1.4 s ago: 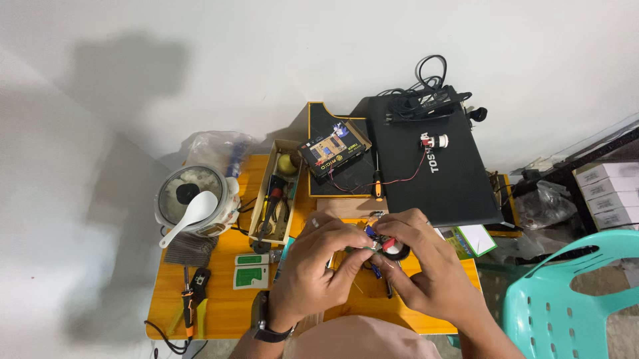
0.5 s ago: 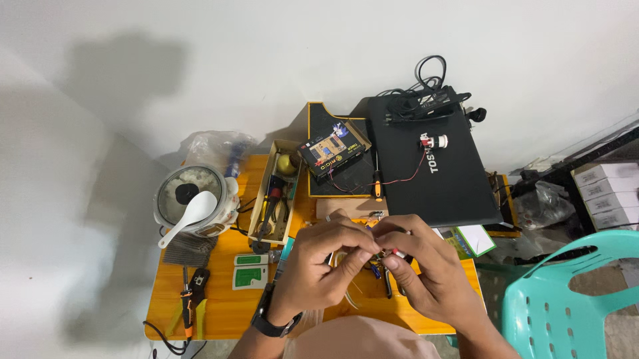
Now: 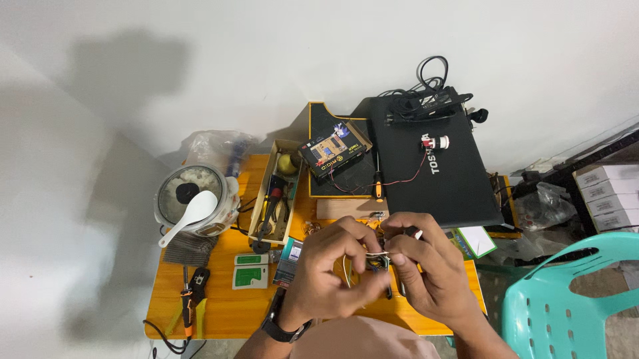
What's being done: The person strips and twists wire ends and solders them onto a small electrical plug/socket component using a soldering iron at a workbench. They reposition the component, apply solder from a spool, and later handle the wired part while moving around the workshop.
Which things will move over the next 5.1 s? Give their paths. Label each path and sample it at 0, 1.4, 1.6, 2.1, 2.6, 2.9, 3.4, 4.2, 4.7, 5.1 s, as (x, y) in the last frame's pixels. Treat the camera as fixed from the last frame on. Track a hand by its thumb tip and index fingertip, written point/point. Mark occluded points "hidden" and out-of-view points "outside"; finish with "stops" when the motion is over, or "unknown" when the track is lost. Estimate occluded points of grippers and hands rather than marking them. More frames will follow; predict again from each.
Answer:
white and black push button with white and green wires: (395, 249) (387, 261) (389, 241) (397, 243) (382, 224) (371, 253) (400, 230) (376, 244) (394, 220) (398, 216)
left hand: (386, 274)/(358, 266) (379, 248)/(378, 243) (378, 253)/(375, 241) (368, 231)/(366, 224) (370, 234)/(365, 227) (370, 234)/(367, 229) (369, 229)/(366, 221) (367, 229)/(371, 229) (364, 235)/(365, 239) (348, 217)/(367, 232)
right hand: (390, 250)/(392, 244) (414, 230)/(379, 264) (403, 237)/(388, 227) (419, 268)/(420, 224) (392, 249)/(396, 231) (416, 214)/(370, 225) (408, 244)/(405, 215) (392, 247)/(392, 214) (389, 242)/(384, 225) (395, 238)/(390, 222)

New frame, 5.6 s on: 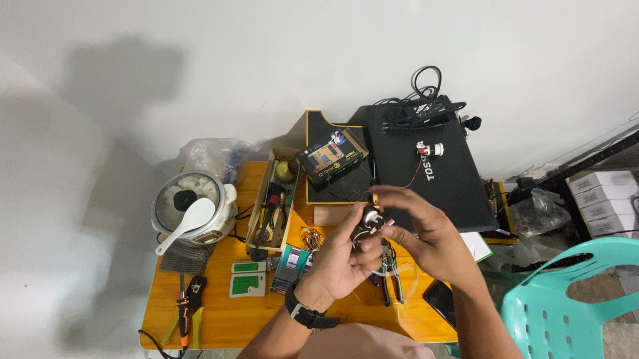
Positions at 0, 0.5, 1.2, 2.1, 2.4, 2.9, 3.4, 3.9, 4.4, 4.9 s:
white and black push button with white and green wires: (370, 221) (351, 212) (319, 200) (296, 193) (343, 216) (349, 225) stops
left hand: (353, 205)/(378, 225) (350, 217)/(348, 198) (307, 204)/(319, 188) (286, 200)/(295, 180) (327, 218)/(346, 201) (333, 224)/(354, 206) (338, 228)/(356, 209) (342, 229)/(358, 210) (351, 235)/(360, 210) (336, 225)/(355, 213)
right hand: (385, 233)/(380, 207) (378, 242)/(377, 220) (450, 232)/(441, 230) (491, 222)/(489, 209) (406, 240)/(407, 232) (391, 245)/(390, 235) (394, 241)/(386, 236) (389, 237)/(391, 230) (391, 241)/(393, 227) (387, 240)/(385, 229)

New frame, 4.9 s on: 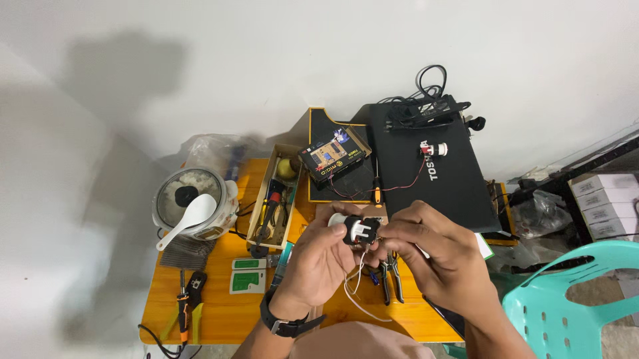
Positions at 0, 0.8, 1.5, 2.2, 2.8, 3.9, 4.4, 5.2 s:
white and black push button with white and green wires: (355, 228) (355, 233) (356, 239) (357, 249) (357, 247) (355, 263) (354, 248) (357, 243)
left hand: (338, 225)/(357, 213) (345, 234)/(358, 215) (352, 251)/(355, 226) (366, 255)/(372, 233) (367, 249)/(368, 236) (358, 241)/(361, 230) (365, 246)/(360, 232) (366, 242)/(363, 229)
right hand: (390, 242)/(388, 231) (390, 239)/(384, 223) (384, 259)/(380, 244) (390, 248)/(384, 245) (393, 252)/(382, 249) (383, 253)/(386, 242) (377, 243)/(383, 237) (386, 241)/(384, 228)

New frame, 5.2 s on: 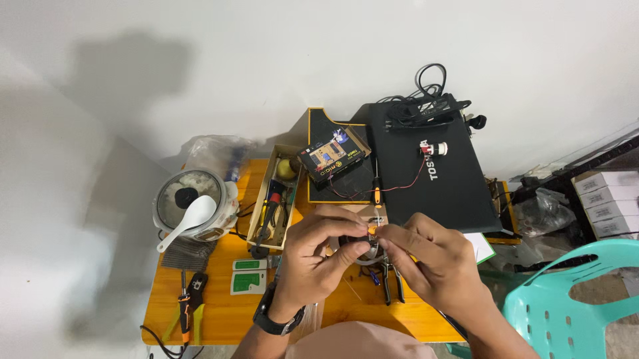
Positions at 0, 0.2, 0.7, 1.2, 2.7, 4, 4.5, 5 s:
white and black push button with white and green wires: (357, 246) (358, 247) (358, 250) (364, 246) (413, 193) (419, 194) stops
left hand: (366, 246)/(363, 232) (366, 255)/(371, 254) (368, 247)/(366, 243) (369, 252)/(363, 252) (421, 195)/(417, 184) (435, 203)/(413, 185) (428, 219)/(405, 203) (372, 286)/(361, 281)
right hand: (387, 244)/(384, 231) (385, 246)/(376, 251) (386, 253)/(384, 240) (388, 246)/(386, 237) (480, 201)/(482, 193) (460, 198)/(460, 174) (470, 211)/(473, 192) (422, 265)/(420, 260)

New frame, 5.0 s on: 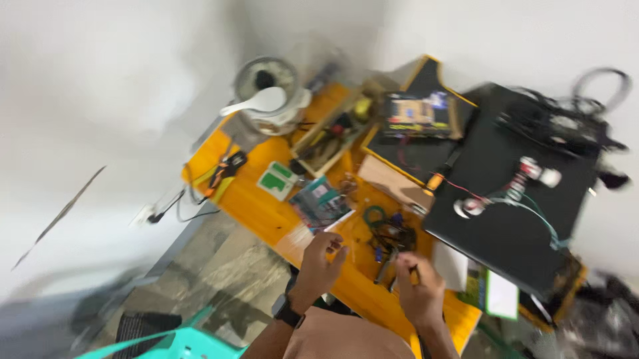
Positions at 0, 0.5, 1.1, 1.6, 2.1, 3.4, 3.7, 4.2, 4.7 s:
white and black push button with white and green wires: (468, 207) (468, 207) (468, 207) (468, 207) (454, 202) (237, 194) (233, 181) (241, 176) (238, 171)
white and black push button with red and black wires: (540, 173) (540, 173) (540, 173) (540, 173) (540, 173) (321, 197) (304, 202) (304, 206) (281, 194)
left hand: (346, 249)/(340, 239) (221, 224)/(220, 222) (205, 188)/(207, 187) (298, 204)/(295, 196) (464, 223)/(452, 187) (242, 198)/(235, 187) (237, 188)/(232, 179) (242, 183)/(239, 167) (243, 179)/(240, 164)
right hand: (401, 263)/(404, 258) (306, 248)/(309, 244) (285, 237)/(296, 231) (422, 261)/(432, 262) (520, 198)/(537, 184) (318, 204)/(327, 193) (302, 208)/(311, 201) (300, 214)/(310, 201) (280, 194)/(283, 190)

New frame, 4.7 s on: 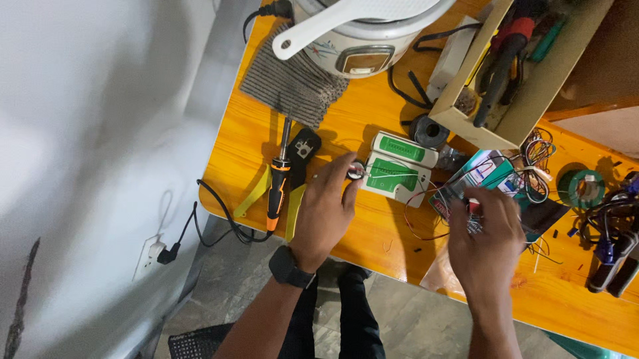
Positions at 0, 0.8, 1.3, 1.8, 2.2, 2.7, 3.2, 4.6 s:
white and black push button with red and black wires: (472, 206) (495, 222) stops
dark spool of solder wire: (430, 132) (426, 133) (355, 206) (323, 252) (296, 300) (197, 269) (213, 258) hidden
left hand: (360, 182)/(351, 153) (351, 235)/(341, 209) (374, 230)/(380, 198) (332, 275)/(329, 234) (317, 324)/(328, 302) (211, 246)/(221, 245) (227, 242)/(236, 242) (302, 273)/(308, 262)
right hand: (458, 203)/(465, 193) (431, 135)/(437, 145) (380, 231)/(382, 220) (463, 259)/(455, 260) (400, 288)/(396, 284) (383, 219)/(395, 204) (310, 159)/(325, 104) (404, 268)/(408, 240)

